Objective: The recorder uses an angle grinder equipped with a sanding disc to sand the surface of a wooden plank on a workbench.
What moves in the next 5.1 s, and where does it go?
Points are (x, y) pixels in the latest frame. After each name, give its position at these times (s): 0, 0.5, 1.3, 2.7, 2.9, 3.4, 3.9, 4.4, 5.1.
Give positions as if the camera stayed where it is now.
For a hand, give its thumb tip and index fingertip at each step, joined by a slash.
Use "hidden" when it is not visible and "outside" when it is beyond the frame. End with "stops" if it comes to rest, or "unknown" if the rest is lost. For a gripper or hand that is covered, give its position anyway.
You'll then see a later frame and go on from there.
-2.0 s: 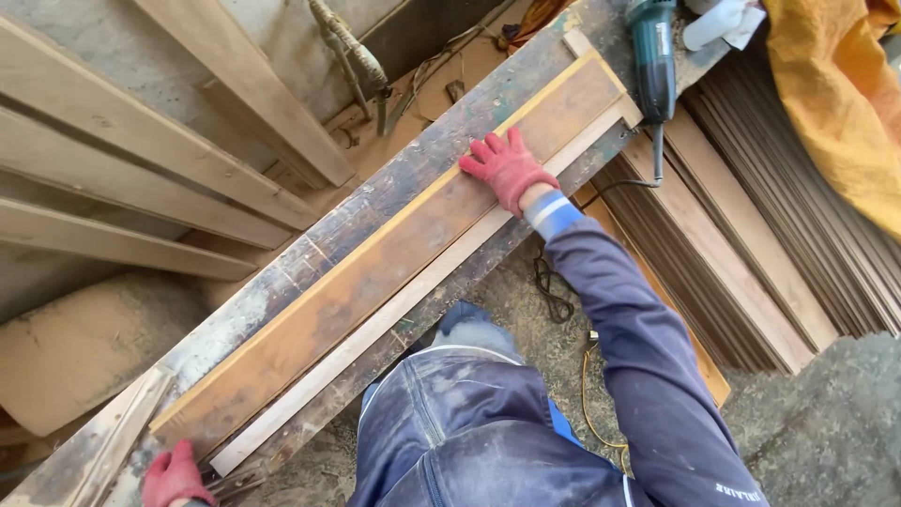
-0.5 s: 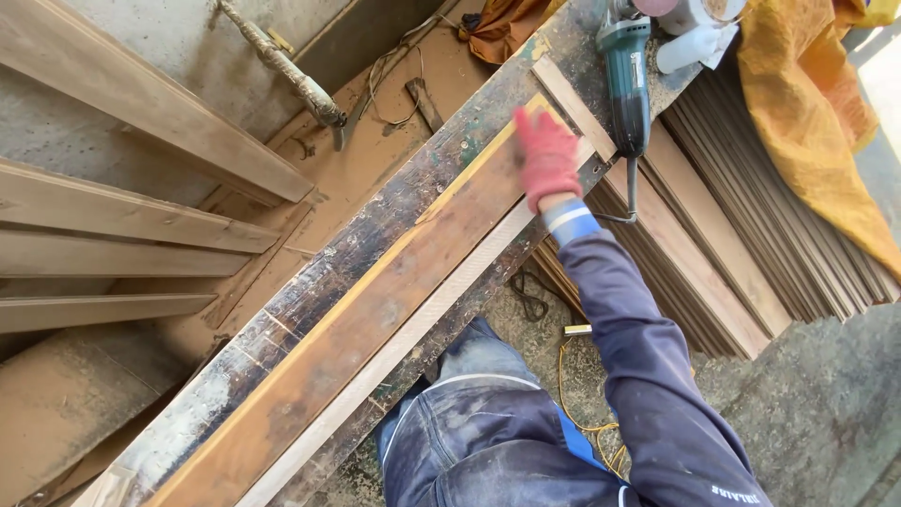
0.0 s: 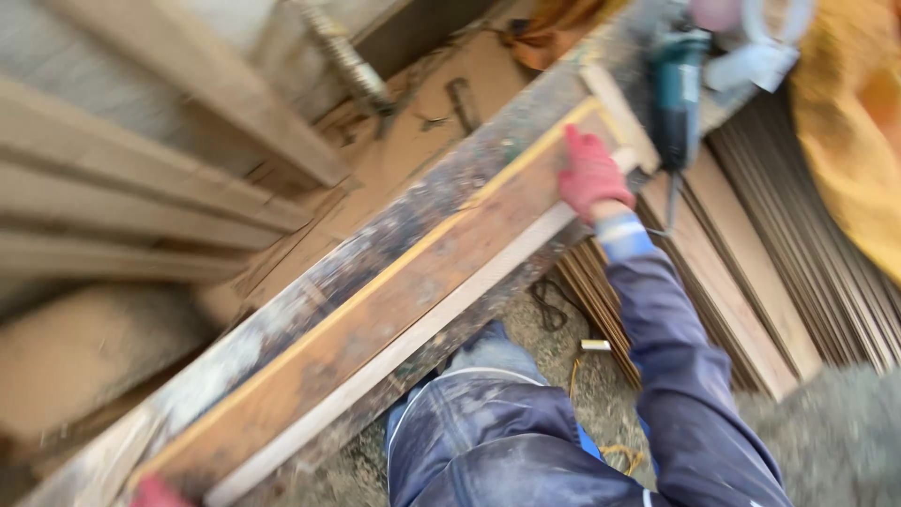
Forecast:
teal angle grinder: (676, 87) (675, 80) (673, 67) outside (369, 501) (373, 456) (367, 486) (334, 463) (220, 506)
left hand: (109, 461)/(96, 478) (394, 378)/(394, 363) (461, 385)/(446, 375) outside/(369, 491) outside/(370, 487) (348, 477)/(381, 432) (337, 487)/(362, 447) (342, 492)/(338, 451) (226, 503)/(236, 486)
right hand: (564, 176)/(568, 132) (484, 277)/(489, 244) (646, 107)/(684, 95) outside outside outside/(399, 492) outside/(392, 457) outside/(384, 460) outside

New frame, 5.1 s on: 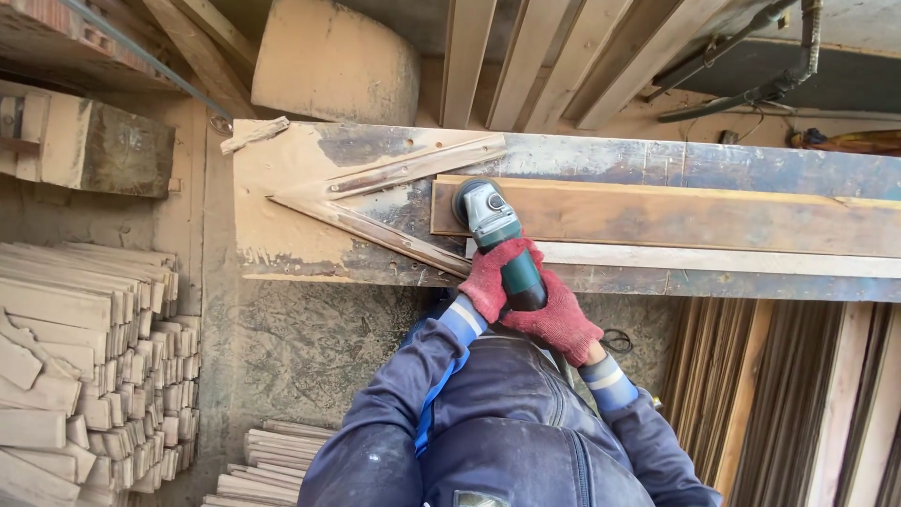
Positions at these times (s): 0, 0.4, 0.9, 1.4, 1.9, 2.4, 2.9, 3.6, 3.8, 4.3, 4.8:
teal angle grinder: (503, 244) (527, 242) (582, 241) (468, 228) (476, 228) (498, 234) (621, 232) (707, 243) (656, 236) (522, 232) (485, 233)
left hand: (524, 243)/(521, 240) (549, 243)/(548, 243) (610, 245)/(601, 245) (488, 222)/(487, 223) (498, 220)/(497, 222) (522, 233)/(516, 233) (646, 237)/(633, 236) (737, 250)/(717, 245) (689, 244)/(668, 241) (546, 233)/(538, 232) (501, 230)/(499, 227)
right hand: (494, 321)/(519, 278) (517, 320)/(541, 282) (558, 319)/(585, 297) (469, 310)/(491, 266) (471, 308)/(496, 267) (490, 313)/(514, 271) (594, 309)/(619, 286) (667, 309)/(692, 297) (620, 306)/(647, 291) (503, 311)/(527, 279) (476, 316)/(501, 276)

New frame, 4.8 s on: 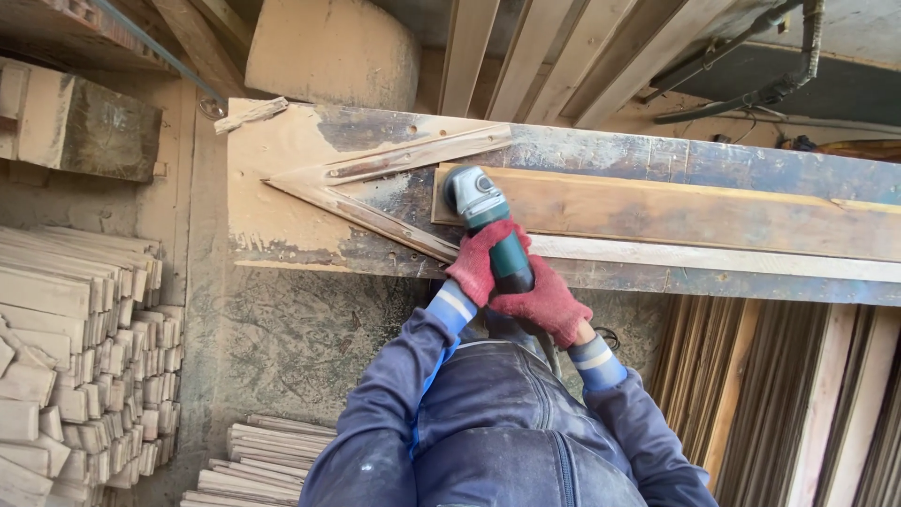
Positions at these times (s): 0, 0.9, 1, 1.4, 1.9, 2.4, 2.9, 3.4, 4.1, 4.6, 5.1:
teal angle grinder: (491, 225) (481, 219) (476, 236) (499, 209) (541, 224) (728, 243) (652, 247) (513, 241) (692, 256) (666, 265) (661, 260)
left hand: (509, 222)/(506, 220) (501, 215)/(500, 219) (497, 231)/(496, 230) (522, 204)/(521, 208) (566, 226)/(556, 228) (759, 254)/(733, 248) (679, 259)/(659, 255) (540, 242)/(532, 239) (717, 269)/(698, 264) (700, 275)/(679, 268) (695, 271)/(675, 265)
right hand: (481, 309)/(506, 270) (479, 303)/(500, 262) (479, 318)/(498, 272) (492, 290)/(515, 259) (528, 304)/(550, 270) (673, 299)/(695, 295) (607, 315)/(633, 304) (496, 323)/(521, 287) (646, 319)/(671, 308) (627, 329)/(651, 310) (621, 327)/(646, 308)

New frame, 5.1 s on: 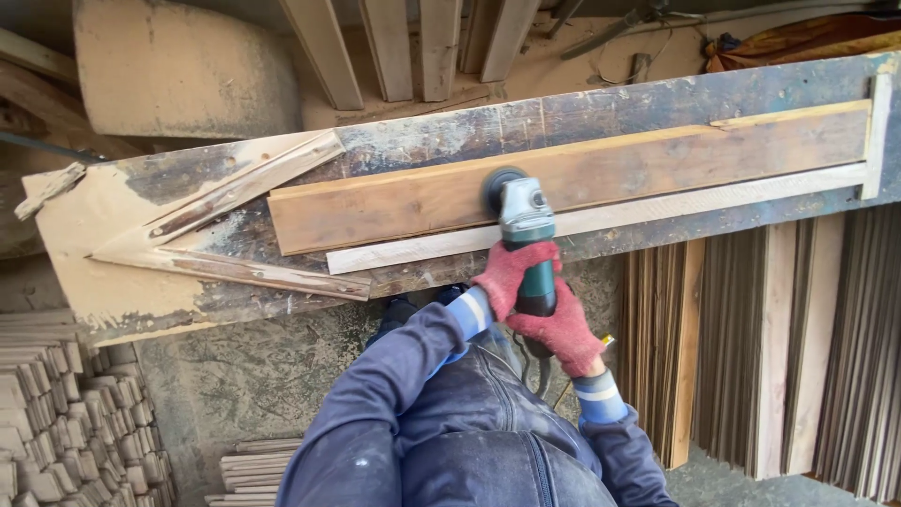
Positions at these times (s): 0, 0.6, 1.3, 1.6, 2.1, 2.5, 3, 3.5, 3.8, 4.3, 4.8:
teal angle grinder: (529, 241) (517, 242) (547, 218) (482, 232) (588, 213) (477, 230) (308, 258) (415, 239) (334, 257) (516, 221) (516, 229)
left hand: (559, 248)/(547, 242) (545, 250)/(534, 243) (574, 224)/(560, 220) (513, 233)/(499, 233) (613, 221)/(597, 216) (516, 236)/(501, 232) (331, 260)/(335, 257) (440, 247)/(439, 243) (356, 254)/(358, 254) (543, 227)/(534, 223) (540, 240)/(527, 234)
right hand: (499, 322)/(528, 292) (489, 325)/(515, 296) (513, 300)/(540, 274) (472, 318)/(495, 279) (553, 296)/(579, 271) (455, 315)/(483, 287) (299, 349)/(335, 300) (389, 323)/(421, 299) (327, 349)/(361, 292) (478, 302)/(508, 276) (479, 309)/(507, 284)

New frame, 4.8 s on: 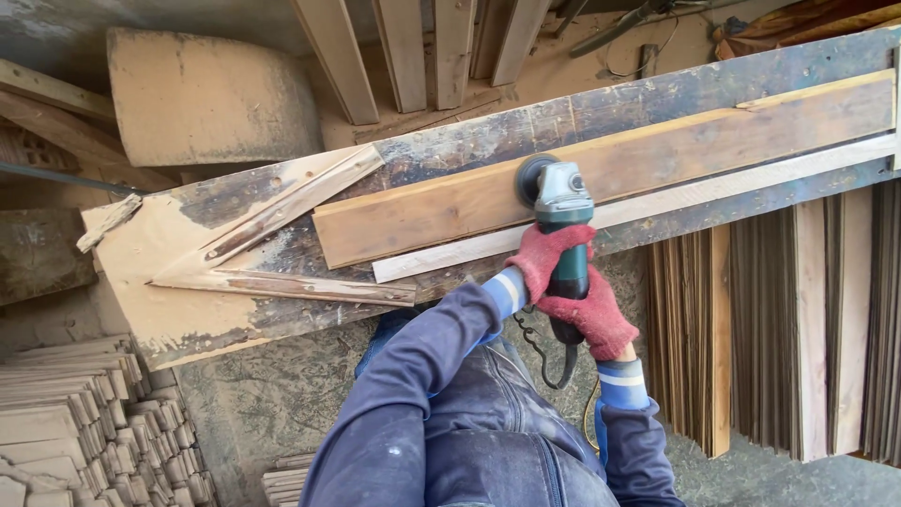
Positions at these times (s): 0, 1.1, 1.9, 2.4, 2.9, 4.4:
teal angle grinder: (565, 224) (448, 260) (504, 242) (598, 224) (439, 239) (383, 249)
left hand: (591, 233)/(575, 228) (477, 262)/(471, 257) (531, 249)/(523, 245) (623, 232)/(603, 227) (471, 238)/(459, 236) (399, 242)/(402, 234)
right hand: (534, 305)/(558, 278) (434, 345)/(458, 306) (490, 324)/(512, 288) (568, 305)/(591, 281) (435, 330)/(457, 288) (425, 324)/(425, 268)

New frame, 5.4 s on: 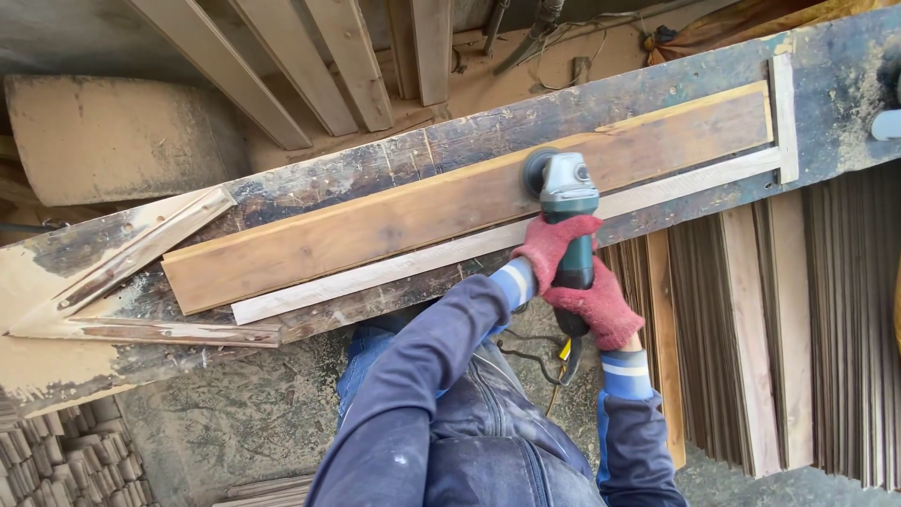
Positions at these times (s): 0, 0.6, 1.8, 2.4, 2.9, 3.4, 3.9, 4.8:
teal angle grinder: (570, 215) (531, 216) (493, 258) (560, 244) (452, 259) (362, 286) (424, 261) (430, 257)
left hand: (596, 224)/(577, 216) (559, 217)/(547, 215) (527, 265)/(512, 256) (584, 258)/(567, 248) (488, 264)/(474, 256) (395, 288)/(388, 281) (450, 268)/(444, 258) (460, 264)/(452, 256)
right hand: (541, 297)/(564, 270) (513, 300)/(535, 268) (485, 346)/(503, 302) (534, 324)/(558, 295) (454, 350)/(468, 304) (367, 373)/(387, 320) (408, 350)/(431, 314) (416, 343)/(441, 306)

